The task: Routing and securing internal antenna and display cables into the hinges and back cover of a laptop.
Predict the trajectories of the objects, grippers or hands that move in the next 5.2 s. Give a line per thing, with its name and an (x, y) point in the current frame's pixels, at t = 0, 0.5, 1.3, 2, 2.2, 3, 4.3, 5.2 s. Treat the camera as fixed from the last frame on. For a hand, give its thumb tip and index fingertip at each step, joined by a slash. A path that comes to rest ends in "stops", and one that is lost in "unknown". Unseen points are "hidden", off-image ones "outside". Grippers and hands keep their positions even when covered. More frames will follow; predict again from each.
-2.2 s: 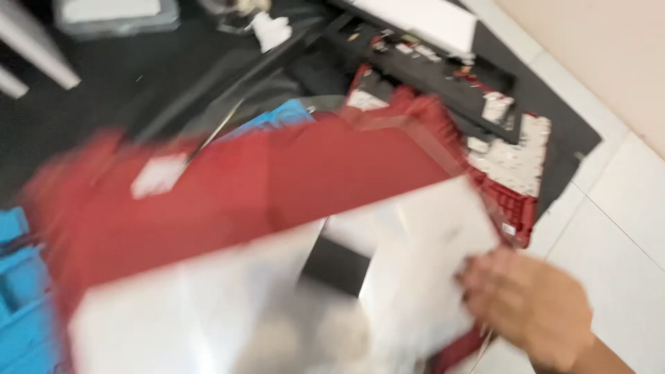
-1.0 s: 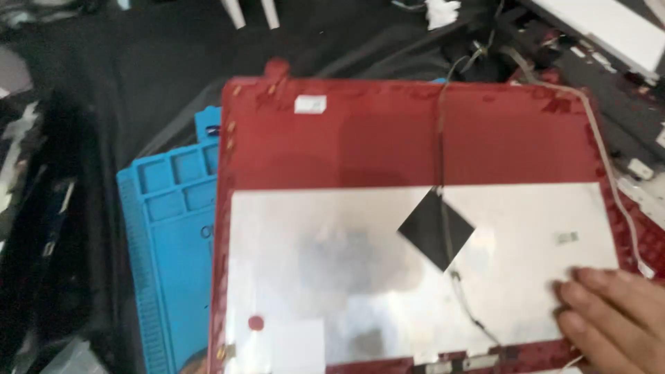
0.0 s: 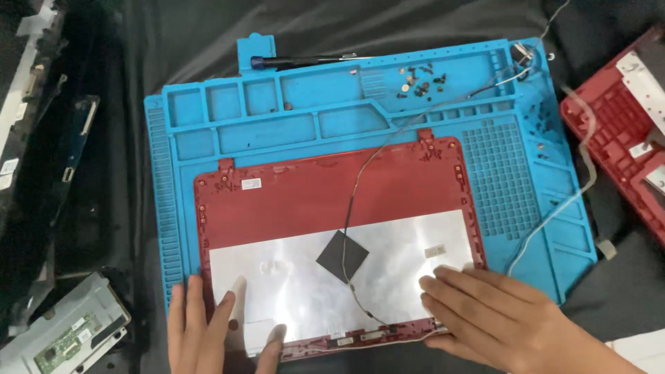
red laptop back cover: (338, 249) (350, 233) (334, 250) stops
grey display cable with flat connector: (379, 151) (412, 134) (412, 134) (412, 134) (412, 134) (413, 130) (329, 173) (216, 163)
black and white antenna cable: (587, 182) (561, 232) (580, 219) (567, 221) (568, 222) (494, 214) stops
left hand: (270, 335)/(227, 299) (343, 308)/(329, 250) (335, 183)/(358, 139) (354, 191)/(370, 156) (351, 190)/(363, 157) (370, 212)/(370, 178) (338, 191)/(313, 133) (256, 232)/(210, 180)
right hand: (432, 338)/(432, 295) (516, 137)/(521, 106) (561, 82)/(560, 74) (504, 162)/(499, 161) (499, 171)/(484, 172) (478, 128)/(482, 121) (389, 228)/(384, 209) (371, 261)/(365, 250)

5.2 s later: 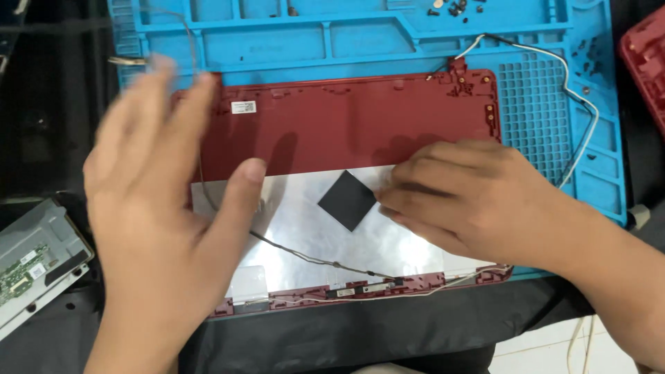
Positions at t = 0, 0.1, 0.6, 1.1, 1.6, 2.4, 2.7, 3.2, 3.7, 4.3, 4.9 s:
grey display cable with flat connector: (193, 52) (191, 60) (206, 125) (213, 117) (215, 117) (216, 122) (218, 122) (209, 125) (202, 132) (198, 137) (204, 137)
left hand: (252, 164)/(185, 77) (282, 184)/(264, 133) (356, 297)/(348, 284) (367, 303)/(368, 280) (369, 300)/(368, 277) (371, 309)/(369, 292) (373, 306)/(368, 291) (347, 309)/(344, 289) (316, 300)/(322, 277) (333, 304)/(325, 285) (340, 314)/(331, 298)
right hand: (393, 212)/(389, 199) (398, 214)/(390, 202) (406, 276)/(395, 263) (416, 300)/(404, 291) (415, 297)/(400, 290) (423, 293)/(408, 296) (407, 302)/(403, 293) (396, 293)/(399, 279) (388, 286)/(390, 272) (380, 291)/(370, 286) (378, 293)/(372, 287)

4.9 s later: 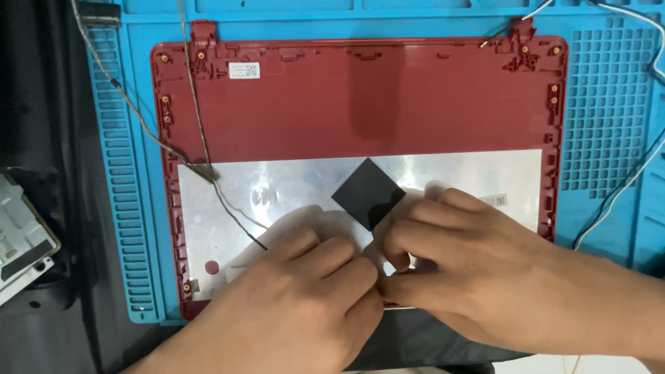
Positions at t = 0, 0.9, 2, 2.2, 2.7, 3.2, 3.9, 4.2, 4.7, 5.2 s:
grey display cable with flat connector: (195, 104) (199, 109) (190, 122) (195, 124) (196, 128) (197, 130) (196, 126) (167, 126) (169, 128) (163, 135)
left hand: (360, 328)/(349, 305) (346, 313)/(339, 299) (317, 320)/(305, 308) (296, 323)/(299, 298) (273, 325)/(267, 307) (266, 323)/(267, 302) (250, 322)/(252, 296) (240, 310)/(239, 291) (235, 310)/(237, 289) (239, 311)/(242, 297)
right hand: (407, 306)/(401, 300) (402, 309)/(391, 299) (390, 311)/(363, 296) (386, 313)/(350, 298) (392, 313)/(338, 293) (381, 316)/(341, 289) (380, 318)/(339, 293) (361, 304)/(327, 293) (364, 307)/(328, 295) (368, 315)/(328, 295)

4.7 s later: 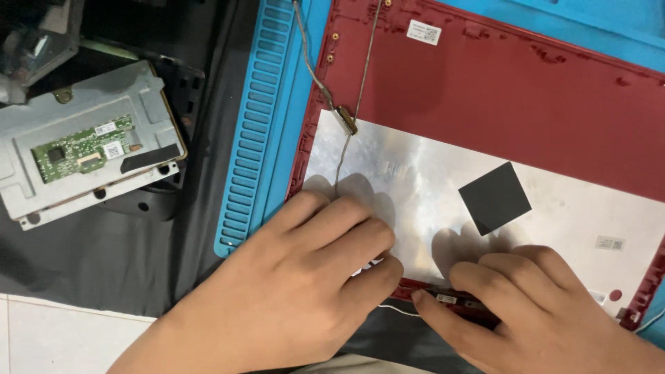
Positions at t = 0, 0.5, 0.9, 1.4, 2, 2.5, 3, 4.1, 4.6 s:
grey display cable with flat connector: (362, 83) (352, 89) (355, 90) (351, 86) (369, 94) (366, 94) (345, 94) (336, 95) (333, 91)
left hand: (371, 294)/(375, 273) (368, 295)/(374, 282) (365, 297)/(374, 280) (362, 303)/(380, 271) (372, 285)/(375, 268) (383, 287)/(392, 263) (375, 289)/(383, 270) (371, 295)/(380, 277) (377, 275)/(385, 249)
right hand: (459, 324)/(425, 301) (455, 332)/(424, 300) (457, 329)/(422, 295) (460, 333)/(420, 300) (459, 331)/(423, 300) (465, 332)/(427, 300) (465, 324)/(427, 291) (463, 318)/(425, 289) (456, 300)/(408, 284)

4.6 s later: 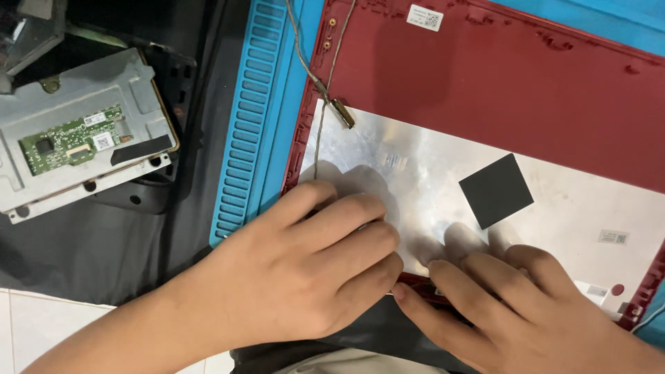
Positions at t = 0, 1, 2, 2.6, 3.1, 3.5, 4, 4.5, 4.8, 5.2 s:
grey display cable with flat connector: (328, 83) (338, 84) (327, 98) (326, 101) (321, 106) (323, 110) (315, 108) (319, 111) (316, 108) (314, 108)
left hand: (370, 282)/(380, 254) (369, 287)/(384, 262) (368, 292)/(384, 268) (373, 295)/(376, 272) (364, 294)/(378, 266) (376, 293)/(382, 264) (374, 294)/(378, 269) (374, 299)/(373, 277) (361, 298)/(369, 269) (362, 295)/(373, 269)
right hand: (454, 308)/(404, 290) (449, 324)/(415, 286) (449, 329)/(410, 289) (453, 326)/(413, 290) (447, 330)/(410, 287) (448, 330)/(412, 292) (444, 331)/(413, 290) (448, 330)/(415, 293) (443, 329)/(407, 291) (439, 324)/(405, 289)

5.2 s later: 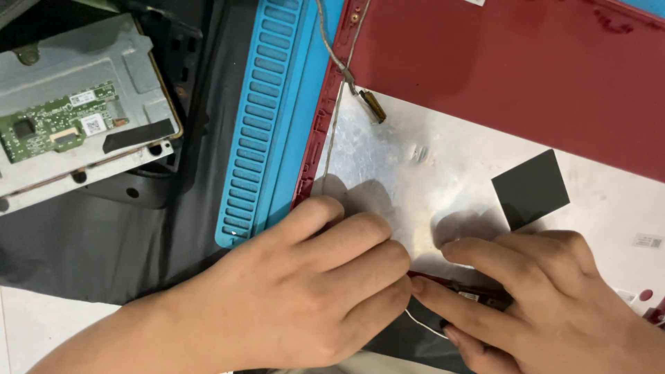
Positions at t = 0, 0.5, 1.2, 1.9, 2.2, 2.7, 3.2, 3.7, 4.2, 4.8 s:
grey display cable with flat connector: (340, 91) (340, 92) (333, 94) (331, 93) (331, 91) (337, 93) (337, 96) (338, 94) (327, 111) (338, 97)
left hand: (383, 302)/(395, 273) (365, 316)/(381, 280) (367, 336)/(378, 308) (356, 321)/(372, 286) (359, 312)/(376, 276) (359, 320)/(373, 292) (361, 322)/(380, 286) (357, 282)/(372, 258) (347, 283)/(358, 263) (344, 315)/(347, 293)
right hand: (451, 329)/(418, 292) (446, 329)/(415, 291) (449, 331)/(424, 291) (448, 314)/(416, 287) (445, 316)/(415, 283) (445, 322)/(418, 284) (452, 329)/(414, 293) (447, 328)/(409, 288) (438, 336)/(402, 282) (430, 322)/(408, 290)

